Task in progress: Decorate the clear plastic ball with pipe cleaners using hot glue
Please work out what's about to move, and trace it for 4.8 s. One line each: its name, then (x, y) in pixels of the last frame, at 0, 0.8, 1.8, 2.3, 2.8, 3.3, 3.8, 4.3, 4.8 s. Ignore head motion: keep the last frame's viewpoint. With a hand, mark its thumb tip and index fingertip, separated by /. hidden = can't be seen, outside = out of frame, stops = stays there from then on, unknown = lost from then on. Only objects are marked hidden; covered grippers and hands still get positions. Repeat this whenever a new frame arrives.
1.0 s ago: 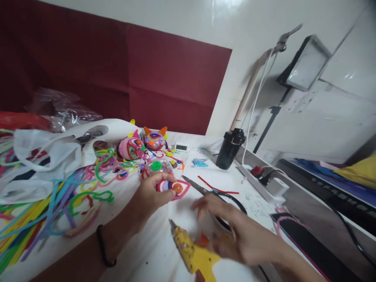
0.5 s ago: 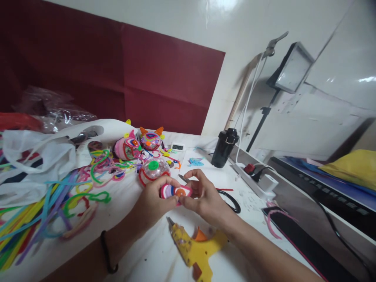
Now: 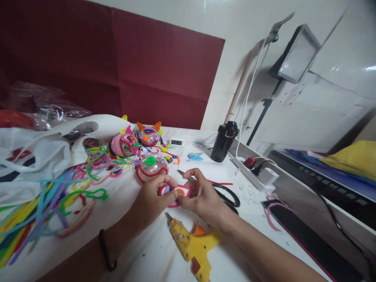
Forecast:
pink teardrop pipe cleaner eye: (175, 193) (177, 199) (179, 200) (180, 195) (179, 194) (179, 194) (179, 193) (177, 195) (177, 196)
left hand: (176, 193)/(174, 189) (178, 200)/(177, 194) (178, 195)/(175, 202) (180, 194)/(179, 199) (178, 201)/(181, 200) (178, 196)/(180, 198) (177, 197)/(179, 199) (177, 198)/(179, 201) (176, 187)/(172, 197)
right hand: (179, 200)/(185, 178) (182, 207)/(186, 185) (182, 206)/(190, 184) (183, 201)/(193, 181) (182, 201)/(193, 183) (181, 201)/(193, 183) (179, 205)/(189, 184) stops

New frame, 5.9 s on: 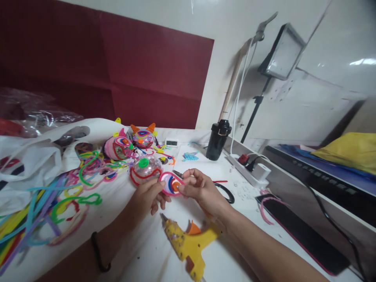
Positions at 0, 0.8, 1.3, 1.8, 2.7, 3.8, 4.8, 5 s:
pink teardrop pipe cleaner eye: (172, 184) (172, 182) (178, 184) (178, 181) (180, 181) (173, 202) stops
clear plastic ball with green nose and red mouth: (146, 170) (146, 170) (146, 170) (146, 170) (146, 170) (144, 180) stops
left hand: (170, 182)/(166, 189) (171, 186)/(165, 198) (173, 187)/(166, 200) (171, 184)/(165, 196) (143, 166)/(138, 158) (144, 176)/(140, 161) (146, 180)/(142, 164) (146, 181)/(142, 164)
right hand: (176, 190)/(185, 178) (179, 184)/(178, 181) (176, 185)/(180, 189) (178, 181)/(182, 183) (181, 175)/(185, 184) (165, 174)/(161, 172) (159, 177)/(163, 183) (159, 175)/(164, 182)

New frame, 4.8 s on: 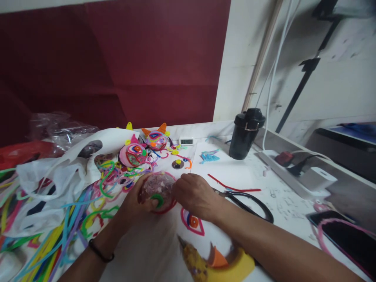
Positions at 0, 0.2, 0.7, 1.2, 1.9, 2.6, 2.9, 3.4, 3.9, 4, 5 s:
pink teardrop pipe cleaner eye: (192, 220) (192, 220) (192, 220) (192, 220) (192, 220) (192, 220) (192, 220) (192, 221) (195, 217) (191, 204) (166, 187)
clear plastic ball with green nose and red mouth: (159, 192) (159, 192) (161, 194) (158, 195) (157, 193) (157, 196) (155, 196) (156, 196) (155, 198) (156, 198) (158, 201)
right hand: (173, 192)/(178, 198) (173, 189)/(180, 197) (177, 195)/(184, 200) (178, 191)/(184, 201) (191, 176)/(195, 181) (227, 212)/(221, 219) (195, 213)/(188, 210) (196, 215)/(191, 208) (194, 213)/(198, 203) (194, 197)/(200, 191) (171, 188)/(180, 185)

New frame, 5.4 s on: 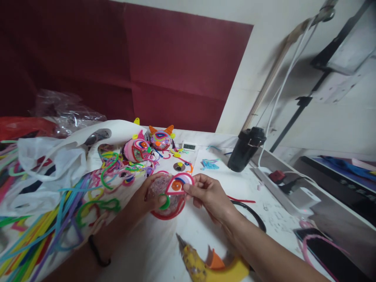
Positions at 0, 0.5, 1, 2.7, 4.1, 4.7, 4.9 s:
pink teardrop pipe cleaner eye: (179, 184) (179, 185) (180, 186) (176, 184) (161, 184) (158, 185) (165, 185)
clear plastic ball with green nose and red mouth: (166, 197) (165, 196) (166, 197) hidden hidden (156, 191) (159, 195)
right hand: (181, 188)/(189, 185) (180, 188)/(190, 187) (181, 189)/(191, 187) (188, 179)/(192, 179) (176, 207)/(173, 211) (176, 211)/(168, 204) (185, 201)/(176, 203)

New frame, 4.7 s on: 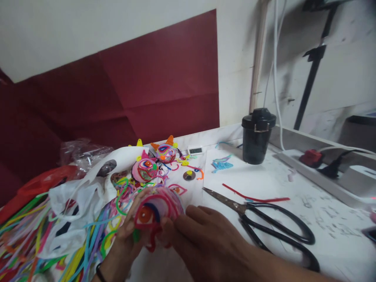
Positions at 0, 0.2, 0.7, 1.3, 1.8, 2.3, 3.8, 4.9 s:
pink teardrop pipe cleaner eye: (149, 213) (159, 210) (178, 212) (184, 207) (183, 209) stops
clear plastic ball with green nose and red mouth: (160, 215) (162, 218) (167, 218) stops
left hand: (141, 213)/(151, 189) (146, 215)/(152, 189) (163, 223)/(163, 195) (162, 222)/(166, 196) (162, 219)/(162, 200) (164, 217)/(164, 214) stops
right hand: (171, 241)/(165, 232) (183, 225)/(175, 228) (185, 210)/(183, 201) (186, 206)/(188, 196) (185, 208)/(188, 197) (185, 207)/(188, 196) (185, 206)/(187, 197) (182, 210)/(188, 199)

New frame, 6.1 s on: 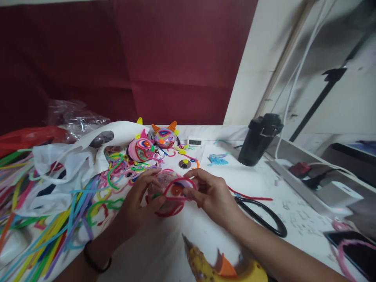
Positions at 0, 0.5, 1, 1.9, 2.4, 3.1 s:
pink teardrop pipe cleaner eye: (179, 190) (175, 188) (171, 192) (162, 202) (161, 198) (161, 189)
left hand: (163, 196)/(160, 189) (161, 194)/(155, 183) (158, 197)/(154, 179) (151, 204)/(155, 177) (153, 197)/(155, 176) (152, 191)/(154, 173)
right hand: (183, 189)/(183, 181) (185, 185)/(184, 179) (181, 189)/(185, 187) (174, 204)/(178, 200) (174, 199)/(178, 191) (173, 192)/(177, 179)

